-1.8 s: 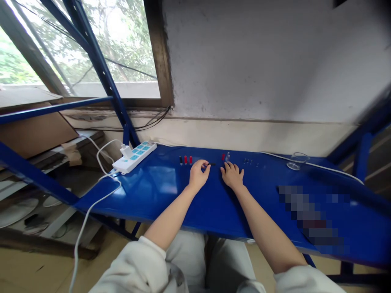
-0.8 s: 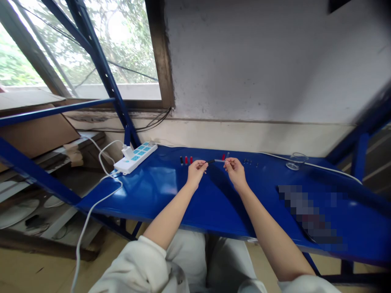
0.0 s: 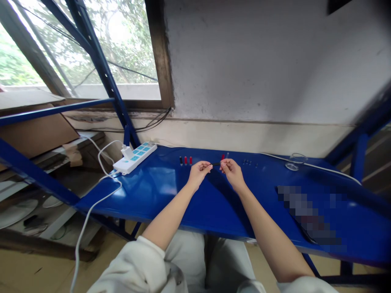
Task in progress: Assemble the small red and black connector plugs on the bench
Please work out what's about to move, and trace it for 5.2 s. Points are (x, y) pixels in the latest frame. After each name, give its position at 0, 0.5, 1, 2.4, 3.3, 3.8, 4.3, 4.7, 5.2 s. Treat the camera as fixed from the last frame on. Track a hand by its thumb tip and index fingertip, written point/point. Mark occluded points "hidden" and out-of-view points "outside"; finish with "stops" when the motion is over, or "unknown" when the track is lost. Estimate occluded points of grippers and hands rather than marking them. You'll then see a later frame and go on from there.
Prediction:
black connector plug: (215, 164) (207, 154) (196, 160) stops
red connector plug: (223, 157) (223, 157) (223, 157) (223, 157) (217, 158) (212, 167) stops
clear plastic connector sleeve: (228, 155) (228, 155) (228, 155) (228, 155) hidden hidden (216, 164) hidden hidden
left hand: (213, 166)/(211, 164) (208, 154)/(209, 154) (195, 158)/(196, 158) (215, 169)/(218, 168) (213, 169)/(217, 161) (212, 169)/(214, 166) (206, 162)/(205, 162) (209, 164)/(207, 163) (209, 165)/(208, 163)
right hand: (222, 163)/(221, 163) (225, 161)/(222, 164) (222, 163)/(221, 166) (227, 165)/(230, 162) (217, 161)/(219, 162) (216, 169)/(215, 170) (217, 168)/(215, 167) (219, 167)/(216, 165) (214, 168)/(213, 165)

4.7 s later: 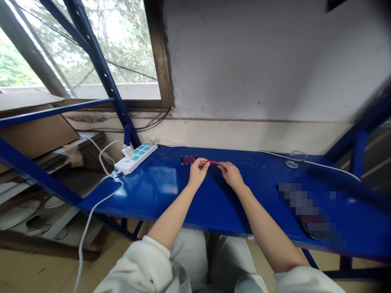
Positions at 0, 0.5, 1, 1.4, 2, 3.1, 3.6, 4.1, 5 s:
red connector plug: (213, 163) (213, 163) (205, 158) (203, 159) (203, 159) (203, 159) (203, 159) (205, 163) (213, 163)
left hand: (209, 163)/(208, 162) (210, 164)/(209, 162) (191, 157)/(194, 158) (190, 158)/(195, 159) (210, 168)/(210, 173) (210, 168)/(210, 172) (205, 167)/(202, 155) (204, 163)/(206, 160) (209, 161)/(210, 164)
right hand: (220, 166)/(217, 163) (215, 167)/(214, 164) (204, 162)/(205, 163) (202, 164)/(203, 163) (217, 170)/(216, 167) (216, 171)/(214, 171) (216, 171)/(213, 171) (216, 170)/(213, 171) (219, 162)/(218, 169)

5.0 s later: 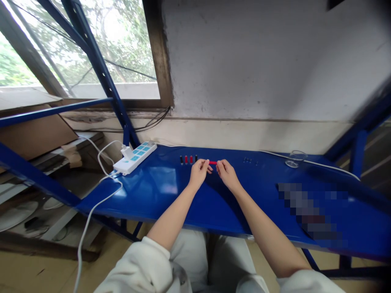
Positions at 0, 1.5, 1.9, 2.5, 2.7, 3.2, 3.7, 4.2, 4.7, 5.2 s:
black connector plug: (196, 159) (196, 159) (196, 159) (196, 159) (196, 159) (196, 159) (196, 159) (196, 159) (201, 160) (207, 160)
red connector plug: (213, 163) (211, 166) (212, 167) (213, 167) (214, 164) (227, 153) (224, 153) stops
clear plastic connector sleeve: hidden (212, 159) (216, 161) hidden hidden hidden hidden hidden (228, 152) (228, 152)
left hand: (209, 161)/(210, 164) (210, 162)/(211, 163) (211, 163)/(212, 164) (211, 163)/(213, 164) (210, 164)/(211, 165) (212, 170)/(214, 171) (212, 170)/(214, 171) (209, 168)/(211, 168) (201, 164)/(196, 153) (204, 161)/(206, 159)
right hand: (219, 162)/(218, 169) (213, 166)/(213, 168) (212, 168)/(212, 170) (210, 170)/(210, 170) (212, 167)/(214, 168) (224, 155)/(226, 156) (224, 157)/(224, 156) (225, 157)/(225, 157) (227, 162)/(230, 160) (221, 162)/(221, 167)

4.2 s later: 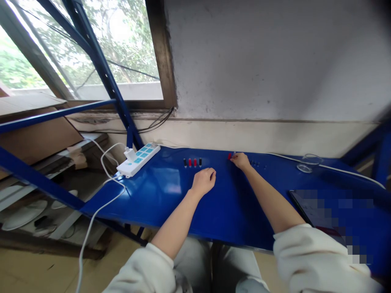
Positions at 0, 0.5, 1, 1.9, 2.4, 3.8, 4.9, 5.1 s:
black connector plug: (200, 162) (206, 163) (212, 165) (217, 167) (217, 170) (209, 168) (222, 169) (231, 162)
left hand: (214, 172)/(216, 172) (206, 168)/(200, 155) (209, 165)/(211, 163) (215, 167)/(214, 165) (213, 165)/(213, 170) (206, 162)/(207, 169) (213, 169)/(217, 170) (217, 174)/(220, 176)
right hand: (231, 160)/(231, 160) (233, 165)/(236, 163) (227, 166)/(227, 171) (224, 165)/(223, 172) (223, 166)/(222, 172) (224, 165)/(222, 173) (220, 171)/(224, 173) (229, 163)/(232, 166)

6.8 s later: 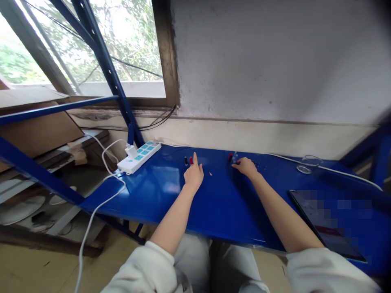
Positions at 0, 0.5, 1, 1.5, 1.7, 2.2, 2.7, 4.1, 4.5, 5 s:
red connector plug: (204, 163) (209, 165) (219, 169) (216, 167) (209, 163) (217, 172) (230, 165) (232, 163) stops
red connector plug: (191, 161) (191, 161) (191, 161) (191, 161) (191, 161) (191, 161) (191, 161) (191, 161) (197, 162) (204, 163)
clear plastic connector sleeve: hidden hidden hidden (222, 168) (220, 164) (219, 165) hidden (237, 160) stops
left hand: (202, 165)/(195, 154) (206, 163)/(207, 162) (214, 164)/(215, 168) (211, 161)/(212, 166) (206, 159)/(207, 164) (216, 165)/(216, 168) (213, 164)/(215, 167) (215, 169)/(217, 170) (197, 163)/(191, 152) (202, 162)/(203, 160)
right hand: (233, 165)/(236, 165) (221, 168)/(220, 169) (224, 165)/(224, 174) (223, 167)/(221, 168) (225, 166)/(224, 165) (218, 171)/(217, 171) (226, 167)/(227, 169) (232, 165)/(236, 168) (234, 170)/(238, 172) (222, 169)/(223, 173)

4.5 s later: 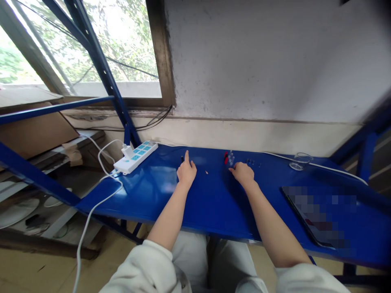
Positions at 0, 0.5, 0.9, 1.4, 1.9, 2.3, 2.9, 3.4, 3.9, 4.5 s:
red connector plug: (193, 161) (200, 161) (213, 165) (211, 164) (210, 165) (207, 164) (213, 168) (228, 163) stops
clear plastic connector sleeve: hidden hidden hidden hidden (215, 167) (216, 160) hidden hidden (231, 161) (231, 162)
left hand: (194, 162)/(187, 152) (198, 161)/(199, 159) (211, 164)/(211, 164) (207, 161)/(208, 164) (207, 161)/(207, 163) (206, 160)/(205, 163) (211, 164)/(213, 166) (210, 168)/(213, 167) (209, 168)/(213, 167) (190, 161)/(176, 155)
right hand: (230, 168)/(234, 170) (218, 167)/(219, 171) (220, 162)/(220, 172) (216, 165)/(217, 168) (215, 165)/(216, 171) (219, 164)/(219, 166) (213, 171)/(215, 174) (228, 166)/(229, 169) (226, 165)/(228, 170) (229, 166)/(232, 168)

